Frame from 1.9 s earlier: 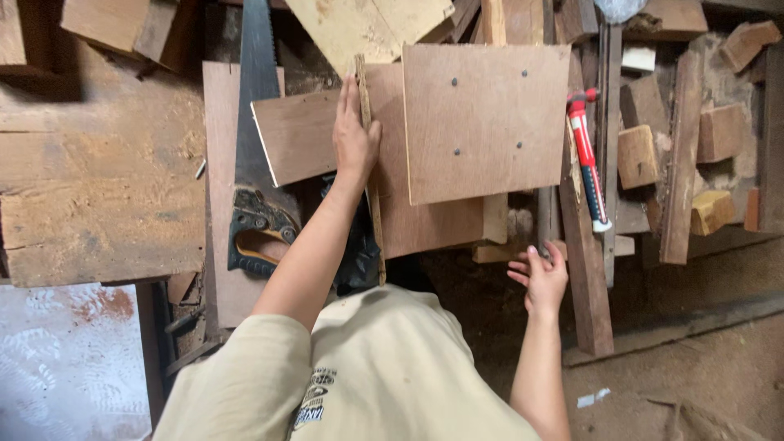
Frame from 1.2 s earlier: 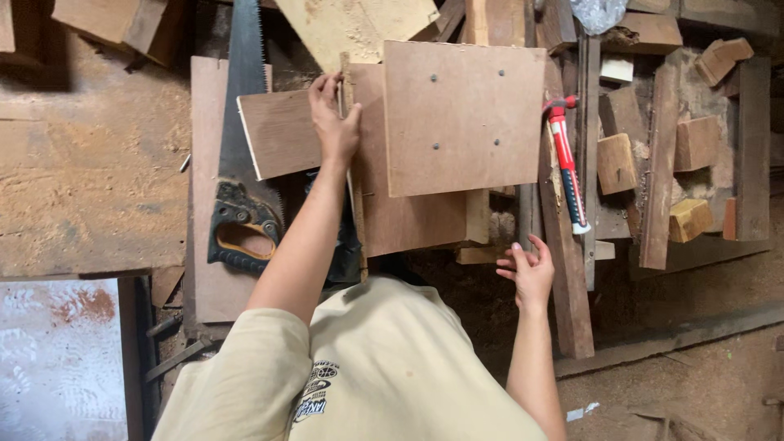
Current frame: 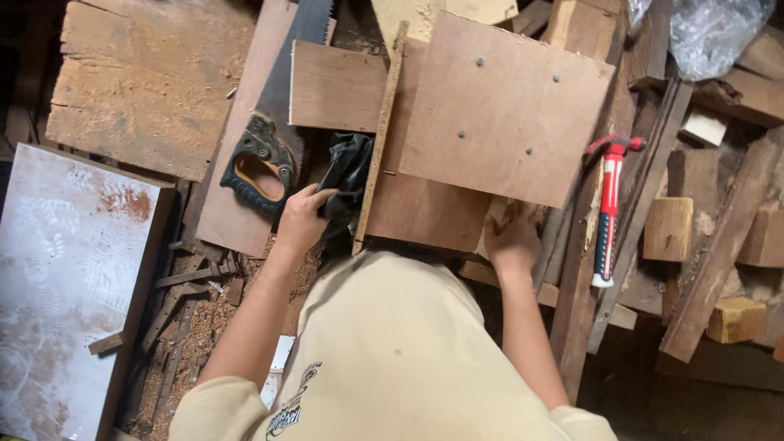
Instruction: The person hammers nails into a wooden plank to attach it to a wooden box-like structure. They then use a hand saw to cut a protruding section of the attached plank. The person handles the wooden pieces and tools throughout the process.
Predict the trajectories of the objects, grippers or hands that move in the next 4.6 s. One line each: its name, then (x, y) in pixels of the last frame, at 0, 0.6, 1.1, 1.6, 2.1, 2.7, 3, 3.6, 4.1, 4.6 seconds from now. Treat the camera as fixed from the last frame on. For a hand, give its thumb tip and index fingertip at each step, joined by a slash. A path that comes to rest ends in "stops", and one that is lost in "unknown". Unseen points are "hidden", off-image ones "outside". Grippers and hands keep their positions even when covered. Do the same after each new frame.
wooden box-like structure: (456, 149) (442, 132) (442, 132) (442, 132) (448, 159) (484, 144) (524, 136) (554, 127) (576, 133) (458, 110)
black plastic bag: (348, 186) (328, 141) outside outside stops
left hand: (329, 211)/(335, 191) (333, 139)/(341, 115) outside (330, 109)/(299, 77) (375, 175)/(358, 123) (382, 130)/(384, 81) (409, 119)/(416, 71) (424, 95)/(431, 78) (433, 156)/(401, 106) (451, 194)/(373, 179)
right hand: (484, 216)/(512, 203) (350, 201)/(371, 166) (367, 202)/(389, 164) (435, 256)/(431, 264) (471, 238)/(489, 230) (529, 224)/(541, 224) (570, 208)/(584, 202) (609, 192)/(618, 181) (659, 186)/(661, 165) (563, 90)/(568, 69)

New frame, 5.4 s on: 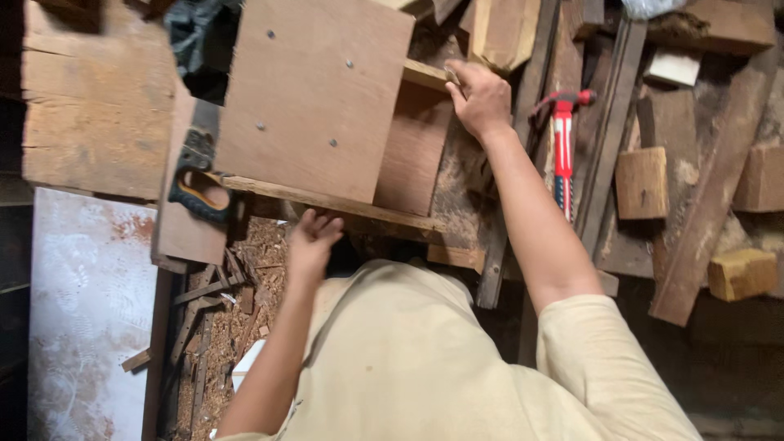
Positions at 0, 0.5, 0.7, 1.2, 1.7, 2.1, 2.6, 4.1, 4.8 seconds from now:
hand saw with black handle: (203, 129) (203, 129) (203, 129) (221, 135) (218, 134) (91, 122) (442, 214) (479, 231) (482, 272)
left hand: (339, 223)/(317, 209) (224, 185)/(220, 185) (204, 186)/(198, 176) (212, 205)/(178, 185) (196, 186)/(187, 178) (121, 216)/(83, 210) (307, 284)/(305, 272) (356, 210)/(352, 204) (347, 194)/(338, 181)
right hand: (451, 82)/(449, 60) (459, 235)/(463, 223) (431, 243)/(443, 239) (384, 241)/(391, 238) (193, 248)/(179, 210) (128, 227)/(113, 200) (367, 298)/(370, 294) (465, 327)/(476, 322) (419, 353)/(434, 359)

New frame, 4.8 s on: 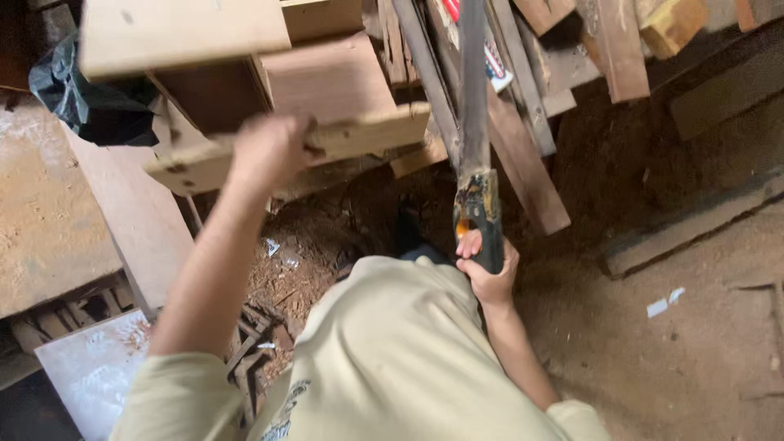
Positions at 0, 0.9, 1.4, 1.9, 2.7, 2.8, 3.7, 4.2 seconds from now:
wooden box-like structure: (263, 92) (243, 45) (258, 44) (262, 30) (259, 39) (262, 39) (265, 38) (256, 40)
hand saw with black handle: (474, 147) (473, 112) (462, 74) (455, 70) (448, 111) stops
left hand: (315, 142)/(301, 135) (329, 55)/outside (396, 110)/(371, 1) (390, 107)/(375, 2) (398, 97)/outside (399, 98)/outside (395, 93)/outside (387, 93)/outside
right hand: (460, 256)/(475, 248) (470, 238)/(488, 231) (481, 193)/(497, 194) (480, 204)/(475, 198) (465, 237)/(467, 233) (464, 238)/(467, 237) stops

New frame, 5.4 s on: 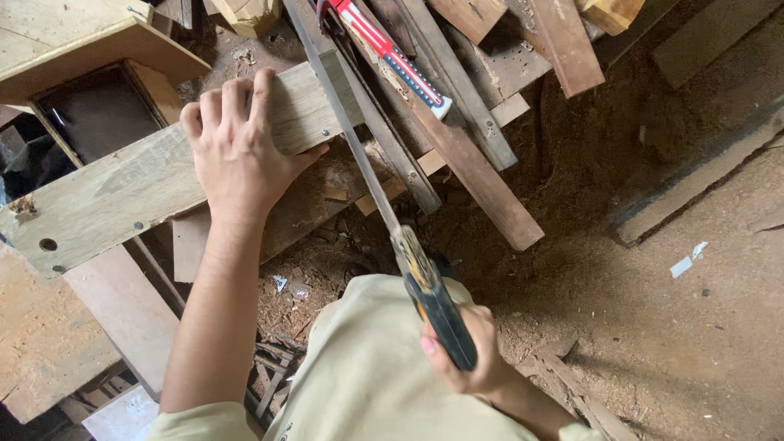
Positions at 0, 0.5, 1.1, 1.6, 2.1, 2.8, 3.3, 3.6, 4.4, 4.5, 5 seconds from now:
wooden box-like structure: (157, 147) (144, 152) (148, 152) (141, 154) (144, 152) (149, 158) (150, 151) (153, 146) (137, 149) (147, 150) (140, 146)
hand saw with black handle: (382, 206) (373, 185) (376, 198) (380, 170) (393, 194) (378, 195) (385, 168) (411, 238) (379, 161) (370, 157) (379, 157)
left hand: (307, 147)/(257, 70) (288, 143)/(253, 64) (334, 131)/(267, 50) (319, 134)/(263, 49) (280, 131)/(265, 55) (265, 113)/(265, 47) (311, 128)/(254, 42) (299, 124)/(260, 44) (308, 126)/(254, 41) (308, 125)/(256, 38) (281, 113)/(255, 38)
right hand: (432, 337)/(435, 340) (415, 326)/(421, 323) (415, 331)/(410, 313) (434, 303)/(430, 305) (452, 323)/(444, 317) (427, 324)/(429, 319) (445, 300)/(441, 294) (458, 373)/(453, 357) (432, 291)/(436, 289) (418, 275)/(423, 271) (434, 279)/(435, 281)

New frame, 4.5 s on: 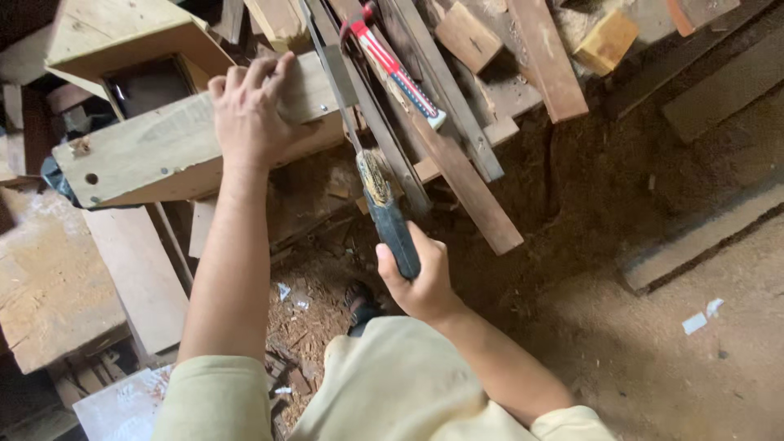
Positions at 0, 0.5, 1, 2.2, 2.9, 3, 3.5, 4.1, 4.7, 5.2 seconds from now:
wooden box-like structure: (184, 125) (179, 123) (178, 121) (171, 130) (182, 136) (175, 132) (178, 138) (181, 133) (174, 145) (167, 144)
hand saw with black handle: (355, 141) (363, 141) (379, 177) (391, 216) (363, 188) (341, 151) (351, 171) (361, 171) (353, 162) (348, 139)
left hand: (317, 125)/(282, 49) (298, 114)/(282, 50) (298, 114)/(280, 51) (309, 120)/(278, 50) (314, 112)/(280, 51) (309, 112)/(279, 50) (311, 108)/(278, 55) (300, 106)/(288, 53) (319, 134)/(281, 62) (317, 147)/(271, 63)
right hand: (387, 248)/(394, 249) (401, 254)/(403, 258) (417, 291)/(413, 295) (483, 395)/(451, 325) (454, 316)/(430, 264) (429, 258)/(408, 220) (439, 293)/(417, 247) (404, 307)/(399, 266) (384, 297)/(382, 269) (381, 264)/(380, 249)

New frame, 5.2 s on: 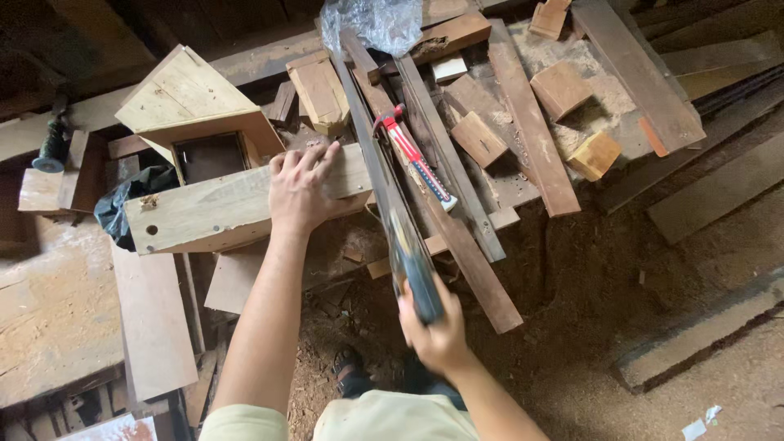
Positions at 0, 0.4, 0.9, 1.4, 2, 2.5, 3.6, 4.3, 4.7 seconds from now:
hand saw with black handle: (387, 202) (407, 272) (411, 279) (403, 254) (405, 267) (404, 259) (403, 258) (394, 238) (396, 259)
left hand: (352, 208)/(331, 141) (355, 207)/(330, 144) (349, 197)/(330, 135) (355, 196)/(329, 133) (351, 202)/(331, 136) (336, 186)/(334, 134) (336, 197)/(325, 137) stops
right hand: (402, 308)/(401, 295) (431, 351)/(424, 333) (439, 392)/(439, 367) (426, 376)/(427, 360) (427, 390)/(427, 374) (424, 368)/(423, 355) (428, 364)/(426, 354) (417, 339)/(419, 326) (416, 364)/(413, 351)

